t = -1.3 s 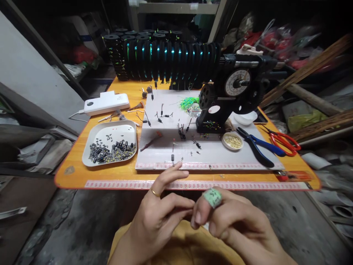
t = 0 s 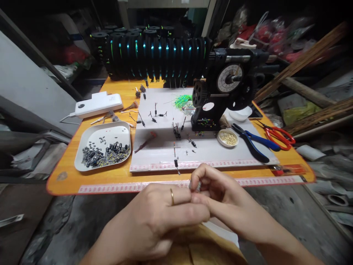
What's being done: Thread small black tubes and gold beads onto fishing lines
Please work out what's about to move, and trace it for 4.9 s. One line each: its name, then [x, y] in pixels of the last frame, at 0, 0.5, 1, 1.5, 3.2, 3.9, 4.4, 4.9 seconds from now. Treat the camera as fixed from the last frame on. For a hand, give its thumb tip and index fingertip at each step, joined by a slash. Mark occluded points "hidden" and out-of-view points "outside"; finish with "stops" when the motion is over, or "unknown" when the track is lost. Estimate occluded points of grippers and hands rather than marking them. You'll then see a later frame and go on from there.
fishing line with black tube: [176, 163] [180, 162] [183, 167] [172, 159] [168, 158] [164, 157] [171, 155] [169, 154]
small gold bead: hidden hidden hidden [190, 175] hidden hidden [175, 170] [170, 172]
left hand: [185, 213]/[212, 226] [175, 188]/[177, 188] [197, 189]/[216, 177] [182, 178]/[191, 178] [179, 178]/[185, 179] [172, 174]/[179, 174] [172, 174]/[173, 177] [172, 169]/[167, 178]
right hand: [190, 195]/[194, 193] [204, 194]/[204, 199] [215, 189]/[217, 187] [202, 181]/[202, 180] [199, 175]/[194, 170] [187, 176]/[183, 179] [181, 173]/[176, 175] [176, 173]/[171, 172]

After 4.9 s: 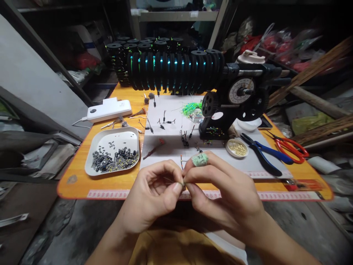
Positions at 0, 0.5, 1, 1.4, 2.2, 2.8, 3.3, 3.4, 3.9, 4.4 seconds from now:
fishing line with black tube: [182, 165] [175, 166] [176, 172] [177, 173] [181, 173] [194, 157] [194, 156] [186, 157] [187, 160] [196, 158]
left hand: [186, 181]/[181, 190] [183, 184]/[186, 188] [181, 195]/[187, 188] [180, 191]/[188, 195] [186, 188]/[189, 195] [178, 179]/[187, 176] [179, 173]/[184, 175] stops
right hand: [189, 184]/[184, 184] [194, 186]/[185, 181] [199, 190]/[194, 191] [195, 190]/[192, 197] [196, 197]/[190, 188] [203, 177]/[197, 177] [201, 176]/[197, 175] [200, 176]/[198, 175] [209, 176]/[204, 175] [216, 175]/[211, 173]

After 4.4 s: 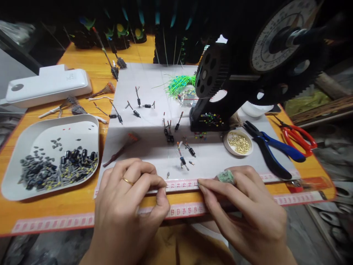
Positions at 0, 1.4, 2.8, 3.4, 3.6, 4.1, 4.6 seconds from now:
red-handled scissors: [297, 138] [297, 138] [307, 139] outside outside outside [299, 139]
fishing line with black tube: [183, 160] [175, 212] [179, 192] [175, 197] [171, 204] [171, 206] [176, 206]
left hand: [155, 185]/[162, 190] [178, 256]/[194, 241] [206, 211]/[205, 214] [206, 226]/[205, 224] [202, 238]/[198, 228] [199, 240]/[198, 233] [175, 227]/[192, 213]
right hand: [209, 184]/[202, 184] outside [322, 149]/[300, 146] outside outside outside [336, 117]/[304, 118]

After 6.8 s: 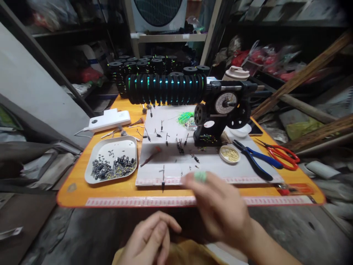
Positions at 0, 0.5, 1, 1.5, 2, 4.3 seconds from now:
fishing line with black tube: [163, 185] [170, 179] [176, 173] [167, 170] [170, 172] [176, 165]
left hand: [165, 219]/[175, 233] [103, 192]/[114, 185] [105, 152]/[105, 152] [165, 206]/[161, 207] [169, 213]/[163, 211] [200, 215]/[189, 207]

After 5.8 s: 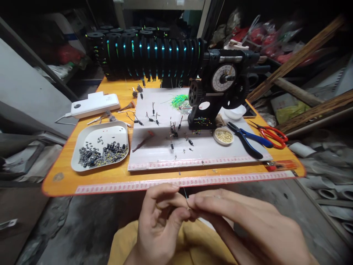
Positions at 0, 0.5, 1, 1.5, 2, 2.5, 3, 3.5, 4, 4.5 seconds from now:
fishing line with black tube: [172, 146] [177, 146] [180, 157] [173, 160] [168, 161] [170, 161] [178, 157] [184, 157] [182, 157] [173, 157]
small gold bead: [189, 209] [187, 204] [186, 199] [184, 195] [186, 193] [185, 194] hidden hidden hidden [187, 169]
left hand: [185, 206]/[176, 191] [191, 211]/[194, 207] [174, 192]/[185, 189] [187, 198]/[180, 189] [183, 197]/[183, 188] [186, 199]/[180, 188] [184, 205]/[211, 209] [174, 186]/[178, 180] [195, 179]/[211, 171] [175, 171]/[184, 178]
right hand: [206, 216]/[191, 211] [206, 206]/[195, 215] [198, 197]/[199, 198] [190, 191]/[197, 189] [193, 191]/[202, 187] [193, 193]/[204, 188] [191, 191]/[198, 188] [207, 192]/[206, 192] [214, 177]/[216, 175] [203, 171]/[207, 170]

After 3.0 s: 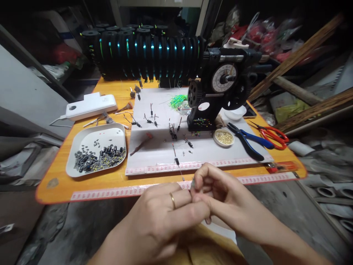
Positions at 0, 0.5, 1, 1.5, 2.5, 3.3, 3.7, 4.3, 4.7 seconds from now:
fishing line with black tube: [177, 161] [184, 162] [182, 162] [172, 162] [169, 164] [164, 161] [163, 160] [172, 163] [166, 163]
left hand: [184, 213]/[213, 219] [173, 192]/[177, 187] [195, 186]/[212, 178] [174, 177]/[184, 185] [177, 179]/[187, 180] [172, 177]/[185, 181] [174, 177]/[182, 181] [183, 183]/[191, 184] [176, 179]/[183, 184]
right hand: [191, 199]/[199, 195] [208, 199]/[207, 200] [215, 183]/[217, 182] [204, 178]/[208, 179] [202, 191]/[200, 201] [212, 176]/[237, 198] [204, 182]/[202, 194] [203, 181]/[206, 191] [191, 175]/[187, 182]

